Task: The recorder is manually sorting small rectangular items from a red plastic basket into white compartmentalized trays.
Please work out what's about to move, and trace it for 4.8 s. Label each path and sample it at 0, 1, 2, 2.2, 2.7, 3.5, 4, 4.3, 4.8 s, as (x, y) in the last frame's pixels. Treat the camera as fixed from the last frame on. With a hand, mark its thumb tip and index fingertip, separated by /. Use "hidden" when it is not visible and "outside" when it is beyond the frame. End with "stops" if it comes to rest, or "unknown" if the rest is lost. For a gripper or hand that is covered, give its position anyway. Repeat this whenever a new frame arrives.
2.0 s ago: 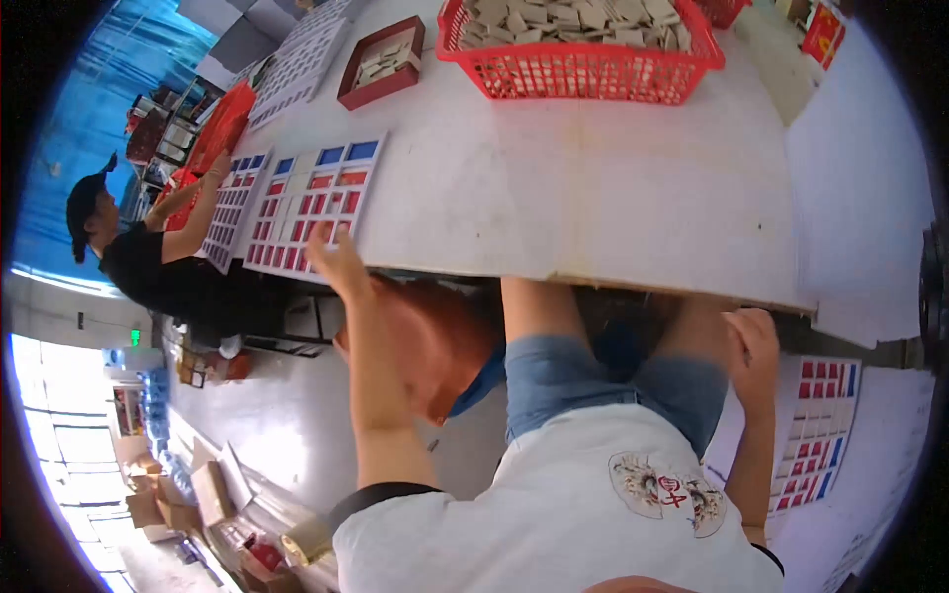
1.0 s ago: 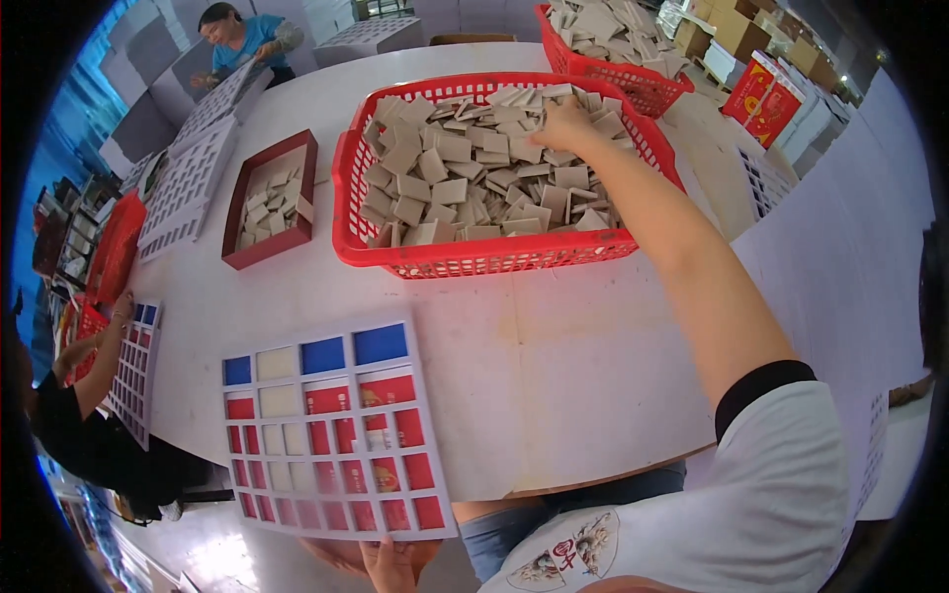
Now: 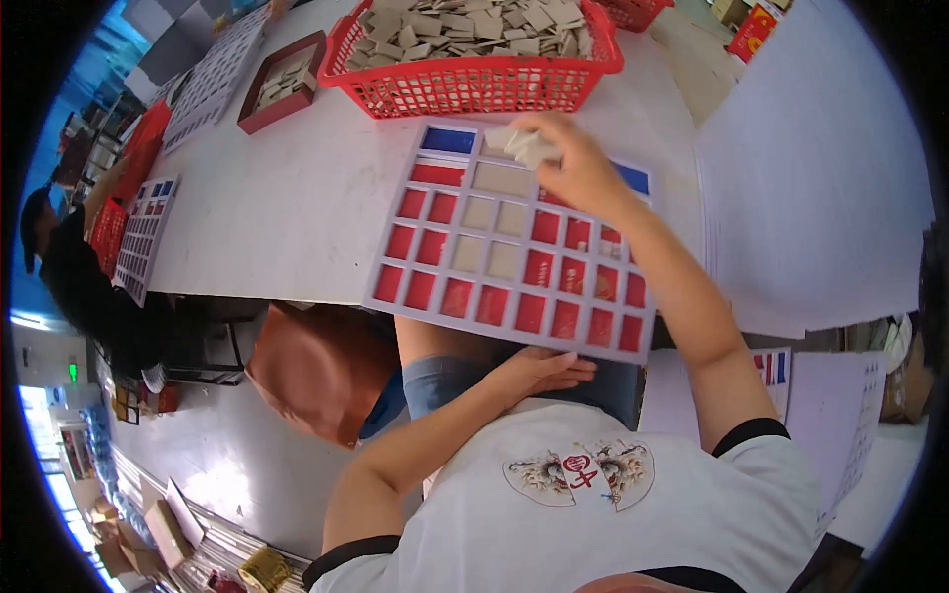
white compartment tray: (516, 240) (573, 257) stops
handful of grey cardboard pieces: (531, 147) (566, 238) stops
grey cardboard piece: hidden (598, 271) (558, 327) (559, 328) (559, 328) (559, 328) hidden hidden hidden
grey cardboard piece: hidden hidden hidden hidden (585, 205) (624, 336) stops
grey cardboard piece: hidden hidden hidden hidden hidden (594, 292) (599, 327) (601, 331) (608, 337)
left hand: (577, 357)/(586, 355) (562, 196)/(568, 175) (518, 318)/(520, 300) (518, 321)/(518, 309) (529, 243)/(532, 222) (571, 297)/(585, 271) (583, 322)/(603, 323) (592, 317)/(600, 307) (586, 356)/(606, 321)
right hand: (547, 166)/(522, 129) (612, 268)/(608, 252) (566, 332)/(571, 310) (567, 247)/(573, 227) (583, 212)/(587, 190) (632, 337)/(631, 330) (631, 313)/(629, 299) (568, 236)/(572, 215) (547, 229)/(543, 207)

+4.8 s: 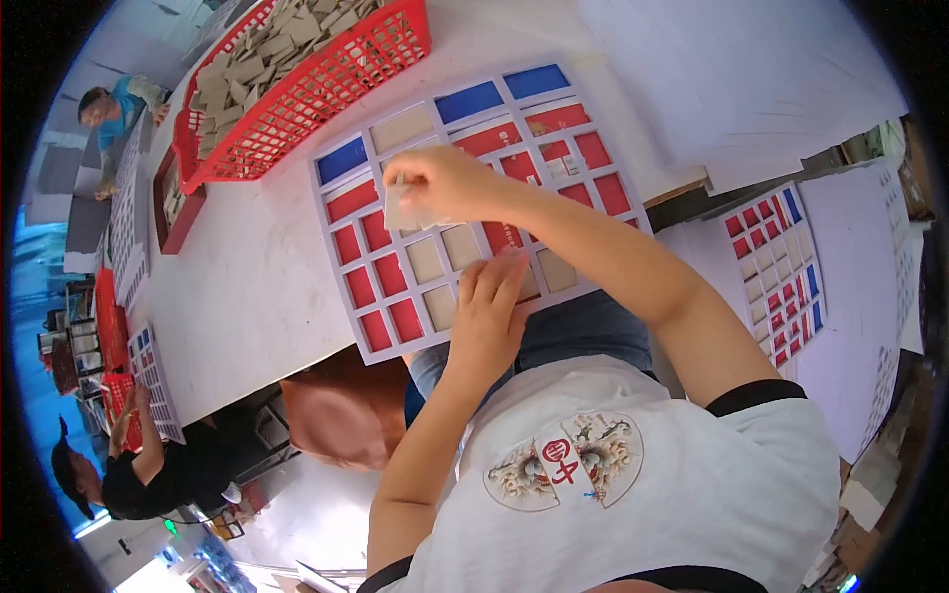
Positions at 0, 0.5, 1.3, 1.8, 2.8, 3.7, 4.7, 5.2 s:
white compartment tray: hidden hidden hidden hidden (191, 356) (251, 351) (458, 208) (450, 212)
handful of grey cardboard pieces: (415, 212) (415, 212) (415, 212) (415, 212) (416, 205) (365, 279) (561, 127) (430, 293)
grey cardboard piece: (526, 283) (508, 277) (508, 277) (508, 277) (508, 277) hidden hidden hidden
grey cardboard piece: (399, 205) (628, 223) (626, 253) (606, 214) (606, 214) (606, 214) hidden hidden
grey cardboard piece: hidden hidden (597, 247) (590, 237) hidden (561, 233) hidden hidden
left hand: (524, 308)/(522, 263) (477, 275)/(468, 232) (567, 238)/(571, 224) (573, 266)/(568, 228) (257, 402)/(248, 410) (306, 408)/(299, 394) (363, 364)/(359, 350) (438, 330)/(405, 289)
right hand: (406, 203)/(392, 184) (631, 215)/(627, 206) (638, 281)/(617, 244) (621, 259)/(610, 231) (435, 208)/(433, 172) (367, 278)/(355, 261) (557, 125)/(553, 106) (437, 276)/(430, 264)

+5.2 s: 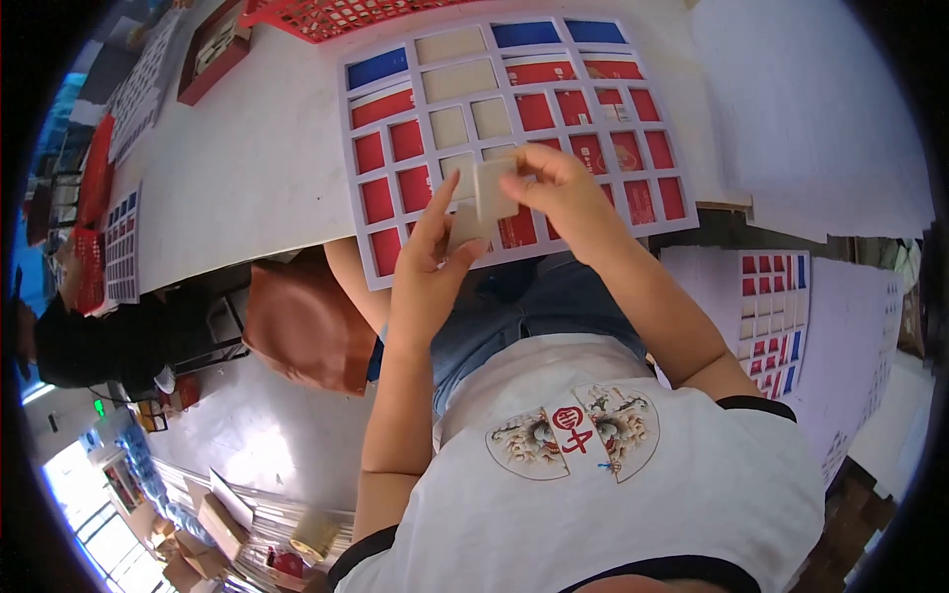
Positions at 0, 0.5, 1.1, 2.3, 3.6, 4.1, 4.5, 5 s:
handful of grey cardboard pieces: hidden hidden hidden outside (470, 94) (482, 92) (460, 119) (460, 119)
grey cardboard piece: hidden hidden hidden hidden (564, 100) (594, 195) (591, 211) (591, 211)
grey cardboard piece: hidden hidden hidden hidden hidden hidden (553, 198) (559, 217)
left hand: (477, 244)/(458, 189) (474, 234)/(465, 208) (479, 273)/(476, 225) (321, 191)/(313, 176) (471, 119)/(443, 99) (476, 102)/(460, 85) (534, 188)/(536, 171) (544, 218)/(551, 198)
right hand: (504, 185)/(497, 172) (529, 214)/(522, 195) (530, 265)/(524, 236) outside (584, 105)/(564, 73) (607, 186)/(597, 174) (603, 205)/(598, 196) (533, 122)/(547, 100)

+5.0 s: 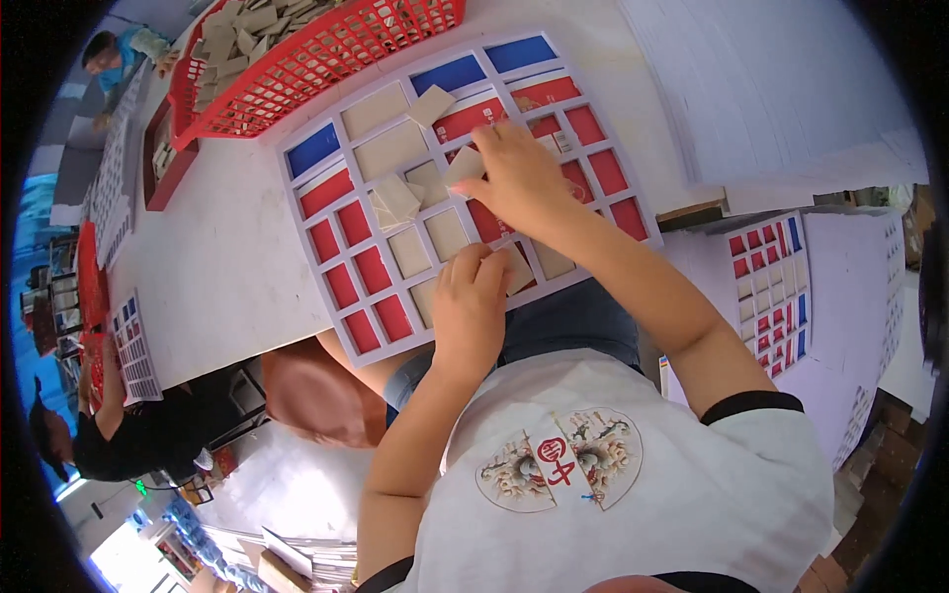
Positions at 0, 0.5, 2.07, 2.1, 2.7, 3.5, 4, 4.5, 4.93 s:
white compartment tray: (460, 193) (460, 193) (460, 193) (460, 193) (460, 193) (442, 190) (421, 185) stops
white compartment tray: hidden hidden hidden hidden hidden (118, 416) (118, 416) (177, 307) (194, 291)
handful of grey cardboard pieces: (394, 202) (394, 202) (411, 193) (411, 193) (294, 334) (311, 322) (252, 370) (230, 356) (243, 403)
grey cardboard piece: (464, 169) (586, 170) (587, 239) (587, 239) (587, 239) (587, 239) (587, 239) hidden hidden
grey cardboard piece: (432, 105) (432, 105) (606, 164) (623, 184) (625, 223) (616, 226) hidden hidden hidden
left hand: (501, 275)/(502, 255) (526, 312)/(507, 244) (423, 205)/(379, 158) (422, 205)/(373, 159) (287, 337)/(291, 321) (311, 321)/(300, 301) (246, 371)/(247, 366) (234, 349)/(224, 349) (245, 400)/(238, 402)
right hand: (470, 176)/(479, 148) (594, 163)/(587, 152) (610, 149)/(605, 140) (627, 168)/(619, 159) (628, 254)/(628, 221) (622, 250)/(636, 182) (417, 191)/(395, 157) (228, 236)/(252, 232) (242, 228)/(250, 224)

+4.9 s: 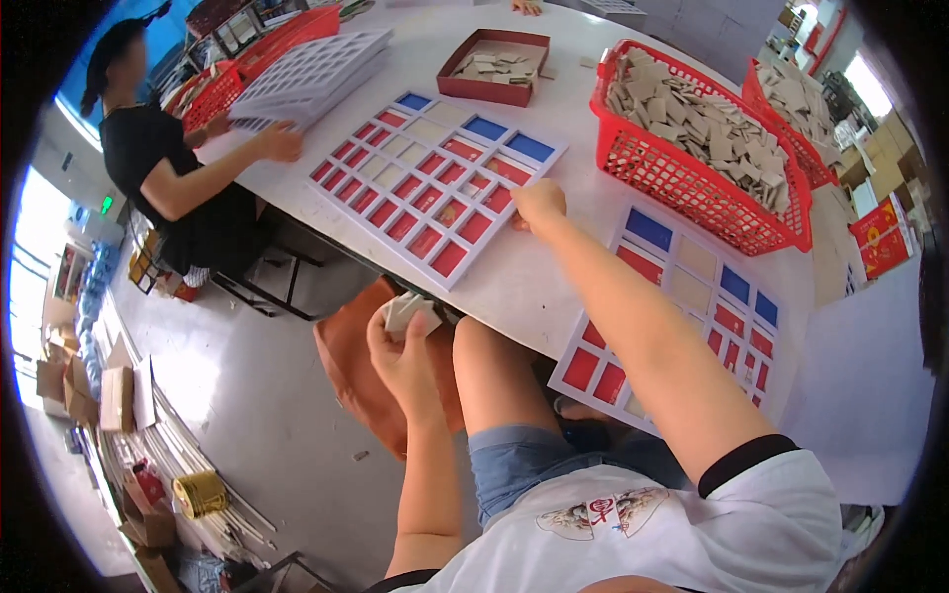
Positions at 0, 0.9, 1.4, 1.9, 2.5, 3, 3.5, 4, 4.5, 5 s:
white compartment tray: (437, 181) (676, 347) stops
handful of grey cardboard pieces: (409, 313) (547, 308) (618, 347) (634, 333) (657, 337) (656, 335) (652, 342) (652, 342) (654, 338) (657, 354)
handful of grey cardboard pieces: hidden hidden hidden hidden (761, 158) (716, 282) (699, 333) (699, 333) hidden hidden
grey cardboard piece: hidden hidden hidden hidden hidden hidden (628, 368) (624, 405) (631, 407) (631, 407)
grey cardboard piece: hidden hidden hidden hidden hidden hidden (677, 397) (647, 414) (659, 418) (659, 418)
grey cardboard piece: hidden hidden hidden hidden hidden hidden hidden hidden (690, 327) (711, 414)
left hand: (417, 314)/(397, 304) (550, 310)/(527, 275) (622, 357)/(622, 314) (638, 347)/(639, 309) (655, 346)/(663, 316) (653, 356)/(655, 310) (614, 367)/(625, 349) (607, 409)/(619, 392) (646, 348)/(662, 314) (667, 401)/(678, 379)
right hand: (514, 197)/(517, 201) (772, 356)/(772, 342) (761, 173)/(763, 158) (770, 142)/(767, 149) (762, 180)/(758, 179) (728, 286)/(722, 281) (685, 389)/(678, 379) (641, 434)/(645, 409) (685, 334)/(689, 313) (715, 407)/(714, 400)

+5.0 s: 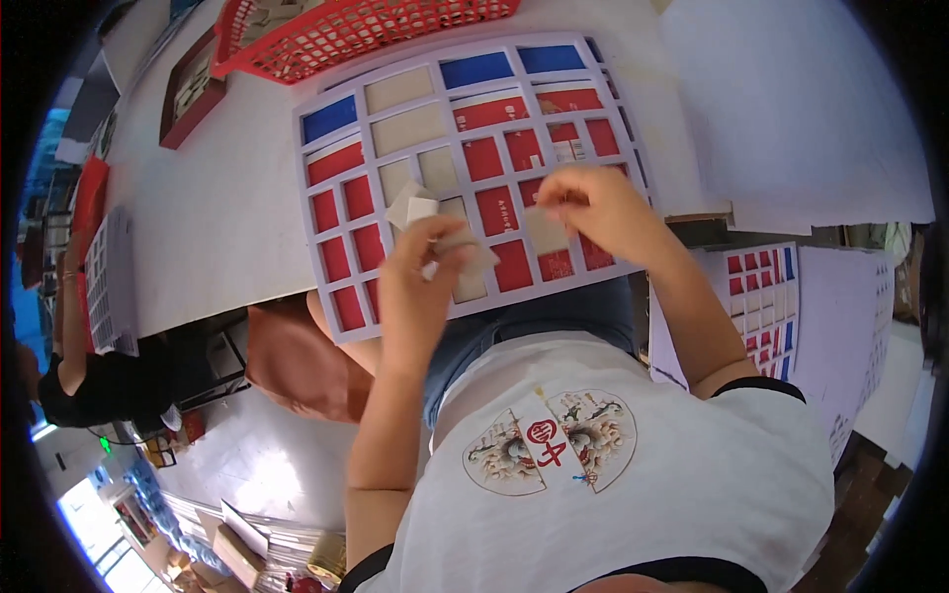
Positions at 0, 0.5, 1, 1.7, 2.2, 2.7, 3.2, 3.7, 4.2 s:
grey cardboard piece: (546, 228) (554, 259) stops
grey cardboard piece: (472, 252) (518, 266) stops
grey cardboard piece: hidden hidden hidden (644, 225) (640, 241) (639, 245) (636, 242) (633, 235) (633, 235)
grey cardboard piece: hidden hidden hidden (440, 198) (460, 201) (593, 251) (594, 256) (593, 243) (593, 243)
left hand: (464, 253)/(456, 223) (511, 263)/(512, 231) (400, 232)/(385, 187) (420, 231)/(406, 194) (483, 231)/(458, 179) (586, 277)/(589, 224) (585, 302)/(593, 243) (462, 322)/(438, 280) (335, 318)/(319, 296)
right hand: (554, 213)/(547, 206) (572, 270)/(561, 248) (471, 227)/(476, 193) (641, 220)/(635, 199) (637, 264)/(640, 232) (630, 291)/(628, 227) (628, 287)/(624, 244) (628, 269)/(624, 247) (633, 248)/(654, 207)

